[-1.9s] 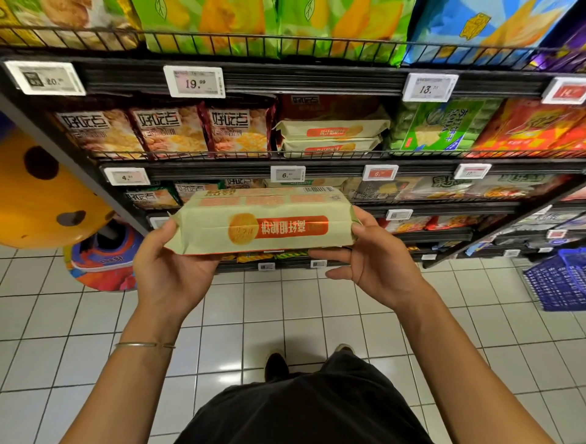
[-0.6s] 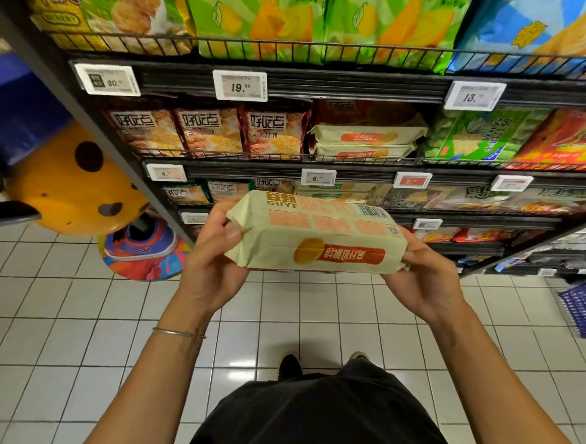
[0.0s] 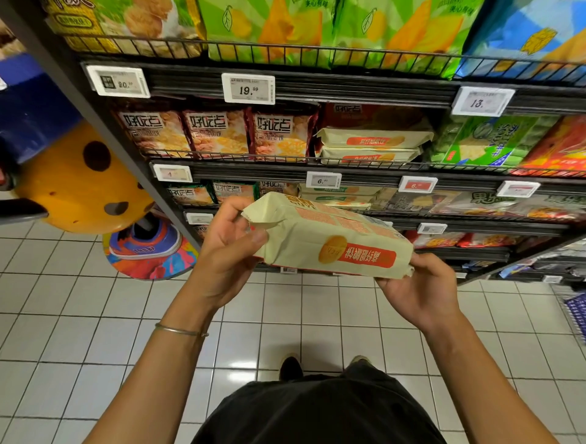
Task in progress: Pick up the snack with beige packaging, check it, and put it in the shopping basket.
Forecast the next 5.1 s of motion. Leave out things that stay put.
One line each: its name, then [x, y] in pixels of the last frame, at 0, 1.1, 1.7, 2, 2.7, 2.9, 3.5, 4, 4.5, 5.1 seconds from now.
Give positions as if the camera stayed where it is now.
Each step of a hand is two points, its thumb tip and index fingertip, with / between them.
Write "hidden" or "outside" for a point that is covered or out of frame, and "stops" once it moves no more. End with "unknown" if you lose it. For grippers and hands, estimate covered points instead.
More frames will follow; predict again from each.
beige biscuit pack with orange label: [328, 238] [289, 247] [294, 255] [333, 241] [374, 244] [381, 246] [444, 244] outside outside outside
left hand: [268, 234]/[264, 209] [233, 240]/[246, 227] [240, 247]/[256, 238] [271, 201]/[284, 196] [392, 240]/[388, 197] [403, 232]/[397, 196] [515, 223]/[512, 196] outside outside outside
right hand: [403, 251]/[373, 227] [380, 245]/[365, 237] [372, 243]/[372, 250] [404, 239]/[366, 237] [410, 250]/[372, 246] [415, 250]/[379, 246] [502, 252]/[455, 247] outside outside outside

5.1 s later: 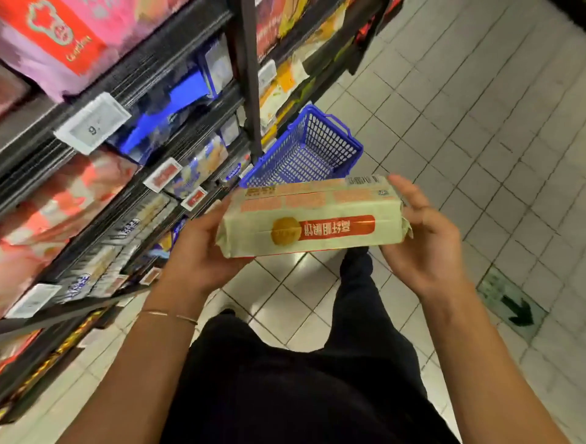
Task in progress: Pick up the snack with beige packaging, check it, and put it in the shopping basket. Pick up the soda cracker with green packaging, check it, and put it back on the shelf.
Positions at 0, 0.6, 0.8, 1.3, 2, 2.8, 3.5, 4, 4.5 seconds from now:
beige biscuit pack with orange label: [313, 217] [299, 168] [292, 186] [288, 193] stops
left hand: [238, 210]/[248, 193] [275, 176]/[287, 173] [275, 187]/[286, 183] [270, 175]/[277, 170] outside/[222, 417] outside unknown
right hand: [394, 213]/[387, 182] [316, 151]/[313, 157] [300, 170]/[301, 178] [316, 151]/[310, 160] [316, 173]/[302, 209] outside outside outside outside

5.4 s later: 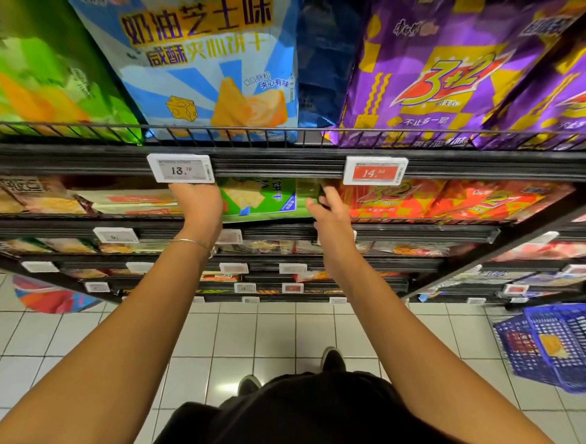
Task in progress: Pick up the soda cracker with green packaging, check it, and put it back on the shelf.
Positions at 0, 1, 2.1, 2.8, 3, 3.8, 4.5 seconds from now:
green soda cracker pack: [267, 199] [211, 265] [249, 353] [236, 335] [262, 341] [264, 388] [288, 356]
left hand: [188, 170]/[185, 160] [143, 240]/[173, 245] [165, 331]/[182, 318] [199, 372]/[192, 325] [219, 396]/[218, 361] [232, 347]/[243, 327] [244, 323]/[277, 315]
right hand: [307, 200]/[319, 188] [307, 241]/[281, 251] [325, 330]/[318, 303] [306, 325]/[285, 302] [296, 334]/[294, 296] [294, 371]/[295, 323] [320, 338]/[295, 304]

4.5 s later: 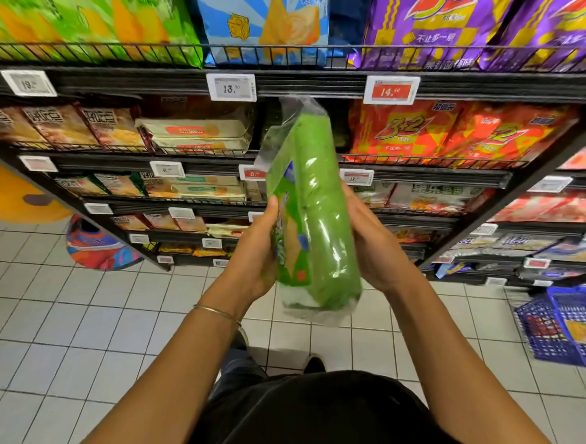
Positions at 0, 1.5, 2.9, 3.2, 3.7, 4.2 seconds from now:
green soda cracker pack: [313, 211] [294, 226] [297, 233] [291, 216] [292, 215] [299, 221]
left hand: [278, 197]/[303, 205] [267, 235]/[269, 213] [220, 217]/[253, 224] [225, 221]/[250, 257] [254, 245]/[261, 241] [273, 242]/[277, 245]
right hand: [339, 194]/[320, 176] [339, 239]/[332, 212] [335, 247]/[322, 232] [318, 245]/[314, 231] [326, 229]/[319, 238] [330, 232]/[304, 232]

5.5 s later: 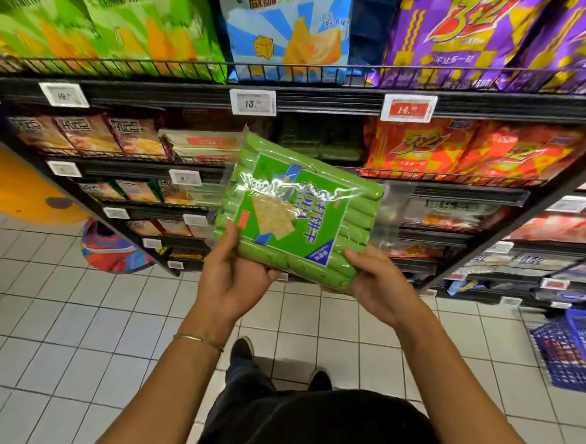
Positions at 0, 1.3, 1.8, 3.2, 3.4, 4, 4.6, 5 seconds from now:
green soda cracker pack: [298, 209] [309, 211] [311, 215] [315, 203] [315, 201] [341, 226] [338, 228] [319, 169]
left hand: [249, 220]/[275, 212] [268, 228]/[265, 213] [273, 228]/[269, 213] [273, 223]/[271, 204] [274, 217]/[273, 203] [234, 196]/[300, 217] [313, 227]/[320, 227] [301, 203]/[316, 190]
right hand: [341, 255]/[326, 233] [384, 220]/[381, 217] [397, 216]/[379, 216] [415, 219]/[382, 211] [416, 215]/[379, 211] [392, 223]/[378, 213] [396, 218]/[380, 207] [442, 218]/[386, 222]

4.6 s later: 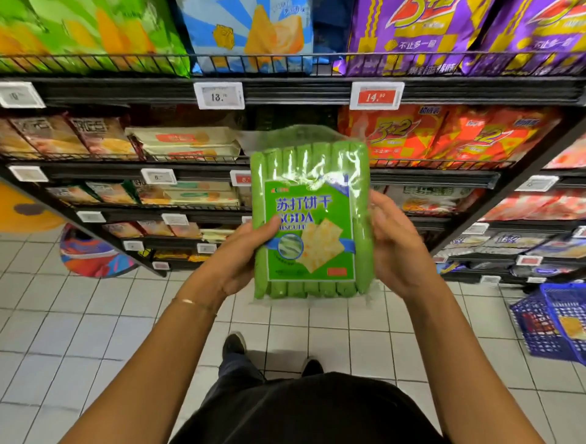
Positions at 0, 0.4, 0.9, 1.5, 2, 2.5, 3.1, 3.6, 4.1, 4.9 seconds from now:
green soda cracker pack: [311, 220] [287, 161] [307, 181] [299, 216] [297, 199] [290, 214] [294, 226] [324, 231] [273, 208] [289, 213]
left hand: [286, 220]/[295, 219] [271, 197]/[287, 183] [236, 190]/[245, 183] [221, 199]/[253, 206] [193, 204]/[233, 199] [197, 217]/[238, 209] [213, 220]/[248, 212] [260, 202]/[257, 182] [219, 194]/[239, 198] [271, 238]/[257, 219]
right hand: [366, 207]/[353, 197] [410, 205]/[358, 212] [354, 210]/[347, 198] [371, 218]/[350, 214] [372, 212]/[345, 203] [372, 202]/[346, 198] [387, 205]/[347, 207] [337, 239]/[327, 244] [321, 240]/[292, 271] [332, 237]/[337, 219]

